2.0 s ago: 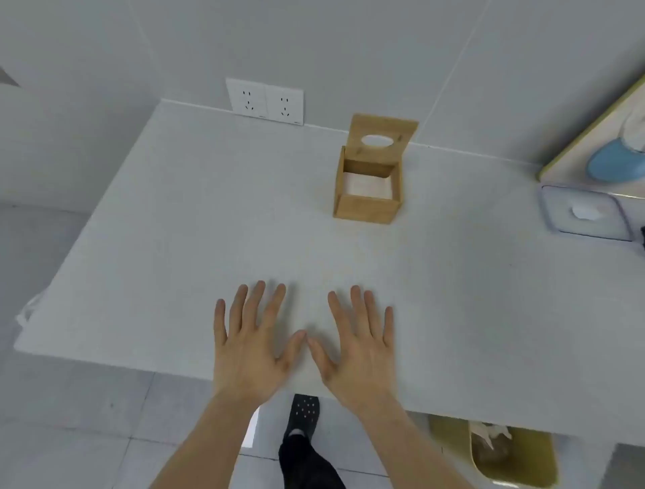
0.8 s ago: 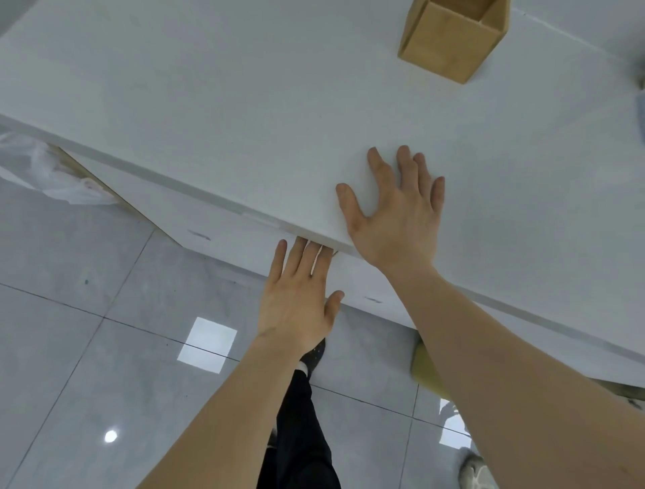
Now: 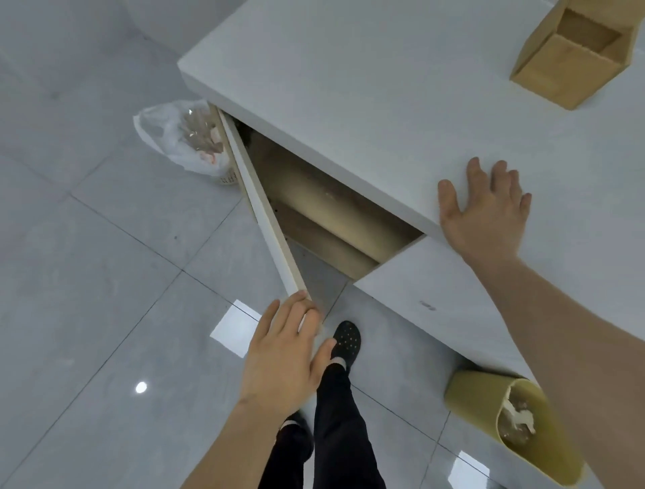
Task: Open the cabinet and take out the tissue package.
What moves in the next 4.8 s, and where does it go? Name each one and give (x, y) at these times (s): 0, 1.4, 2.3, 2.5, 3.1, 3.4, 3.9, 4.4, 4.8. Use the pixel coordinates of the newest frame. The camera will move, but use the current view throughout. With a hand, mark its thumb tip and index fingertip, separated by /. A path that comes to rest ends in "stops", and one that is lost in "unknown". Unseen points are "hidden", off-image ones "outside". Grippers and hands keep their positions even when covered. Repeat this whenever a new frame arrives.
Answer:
white cabinet door: (262, 210) (235, 212) (235, 212) (235, 212) (235, 212) (235, 212) (179, 227) (195, 236) (250, 224)
clear plastic zip bag: hidden (315, 185) (333, 180) (328, 187) (285, 242) (200, 206) (152, 198) (142, 227) (260, 167)
stack of white tissues: hidden (323, 176) (340, 172) (334, 181) (275, 248) (174, 203) (116, 216) (105, 251) (234, 186)
left hand: (329, 339)/(315, 325) (268, 262)/(258, 247) (321, 194)/(319, 174) (310, 206)/(312, 194) (273, 226)/(276, 226) (188, 194)/(197, 187) (56, 194)/(29, 180) (115, 244)/(87, 245) (236, 277)/(217, 278)
right hand: (449, 184)/(480, 163) (319, 250)/(316, 238) (332, 202)/(334, 192) (337, 212)/(336, 211) (308, 247)/(312, 248) (251, 216)/(258, 235) (202, 175)/(228, 208) (211, 206)/(208, 217) (320, 152)/(310, 158)

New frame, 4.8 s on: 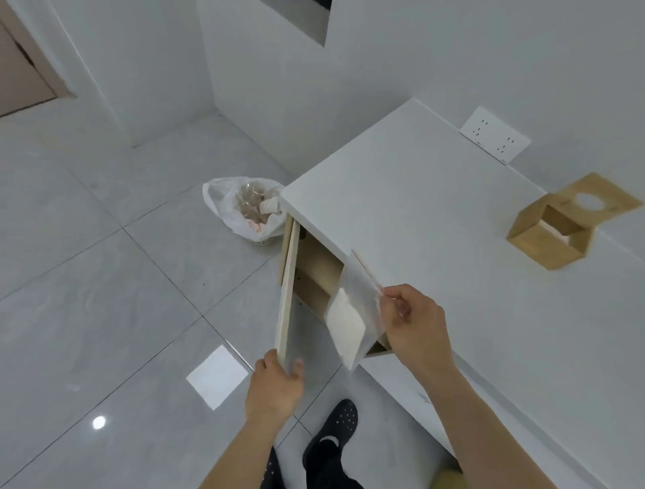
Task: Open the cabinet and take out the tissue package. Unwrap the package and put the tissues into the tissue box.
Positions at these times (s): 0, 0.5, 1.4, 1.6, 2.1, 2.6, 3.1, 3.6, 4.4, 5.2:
white cabinet door: (288, 297) (324, 307) hidden hidden hidden hidden hidden hidden hidden hidden
clear plastic zip bag: (354, 308) (488, 279) (627, 251) outside (621, 213) (606, 185) (617, 172) (636, 187) outside outside
stack of white tissues: (346, 326) (495, 295) outside outside outside outside outside outside outside outside
left hand: (297, 358)/(275, 352) (394, 364)/(389, 345) (574, 230)/(572, 240) (639, 222)/outside outside/(635, 198) (590, 183)/(589, 191) (596, 152)/(594, 162) (622, 164)/(615, 158) (643, 142)/(618, 156) (640, 138)/outside
right hand: (386, 299)/(378, 299) (521, 278)/(514, 280) (615, 251)/(605, 251) (636, 240)/(620, 243) (626, 205)/(617, 212) (592, 185)/(581, 202) (636, 191)/(627, 191) outside outside outside

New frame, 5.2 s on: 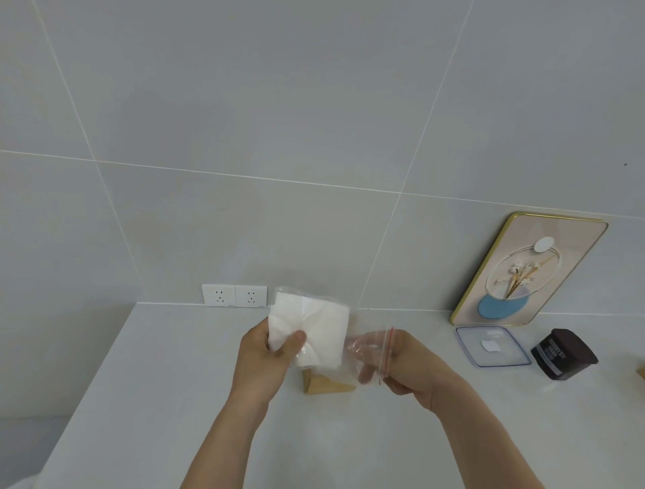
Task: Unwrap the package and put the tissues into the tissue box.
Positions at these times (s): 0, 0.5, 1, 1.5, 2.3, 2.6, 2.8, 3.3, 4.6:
clear plastic zip bag: (331, 338) (332, 344) (321, 337) (283, 336) (228, 427) stops
stack of white tissues: (308, 330) (314, 341) (314, 332) (321, 333) (308, 382) (304, 387) (317, 378) (340, 362) (332, 353)
left hand: (299, 335)/(301, 326) (315, 352)/(317, 335) (295, 347)/(297, 334) (254, 349)/(256, 336) (209, 422)/(171, 419) (274, 353)/(288, 386) (305, 365)/(300, 370) (319, 360)/(307, 352) (315, 362)/(317, 348)
right hand: (350, 342)/(345, 348) (340, 345)/(353, 361) (338, 332)/(340, 344) (345, 328)/(334, 328) (325, 384)/(314, 370) (320, 387)/(312, 374) (339, 379)/(331, 373) (363, 361)/(370, 352) (352, 359)/(346, 348)

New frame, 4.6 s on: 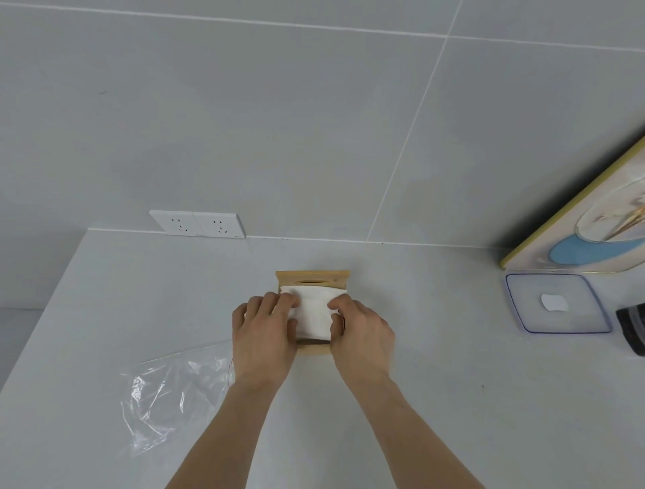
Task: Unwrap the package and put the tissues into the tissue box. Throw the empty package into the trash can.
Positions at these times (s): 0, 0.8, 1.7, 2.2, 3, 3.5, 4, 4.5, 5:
clear plastic zip bag: (179, 393) (179, 393) (179, 393) (179, 393) (179, 393) (179, 393) (176, 395) (218, 348) (290, 342)
stack of white tissues: (313, 312) (312, 316) (313, 319) (314, 320) (310, 326) stops
left hand: (288, 325)/(292, 307) (283, 330)/(290, 317) (280, 318)/(288, 295) (274, 327)/(285, 311) (273, 329)/(278, 316) (176, 363)/(181, 329) (157, 368)/(166, 357) (167, 317)/(166, 324) (228, 298)/(235, 323)
right hand: (338, 324)/(331, 310) (335, 346)/(327, 323) (345, 327)/(336, 303) (353, 328)/(341, 315) (336, 331)/(337, 315) (214, 414)/(245, 397) (203, 385)/(215, 384) (285, 311)/(290, 308) (343, 320)/(316, 335)

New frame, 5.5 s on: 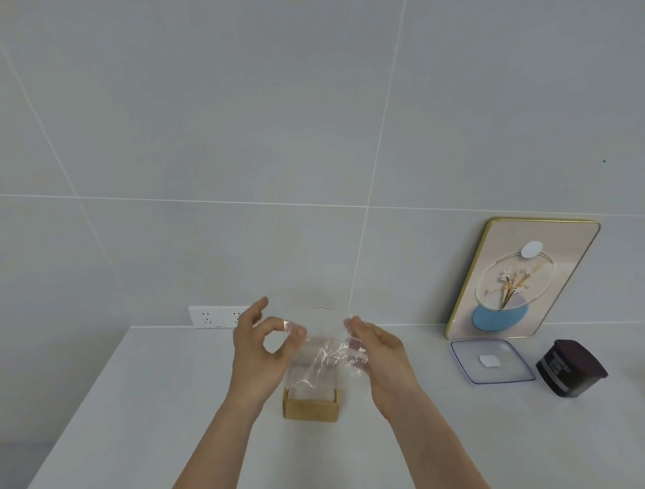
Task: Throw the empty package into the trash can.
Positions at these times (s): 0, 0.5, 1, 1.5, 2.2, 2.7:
clear plastic zip bag: (321, 348) (333, 340) (335, 346) (314, 368) (30, 423) outside
left hand: (304, 329)/(300, 332) (322, 322)/(321, 324) (304, 332)/(305, 329) (282, 365)/(284, 360) (7, 443)/outside outside
right hand: (349, 318)/(340, 328) (350, 321)/(348, 306) (360, 340)/(363, 328) (333, 367)/(348, 359) (76, 411)/(83, 394) outside

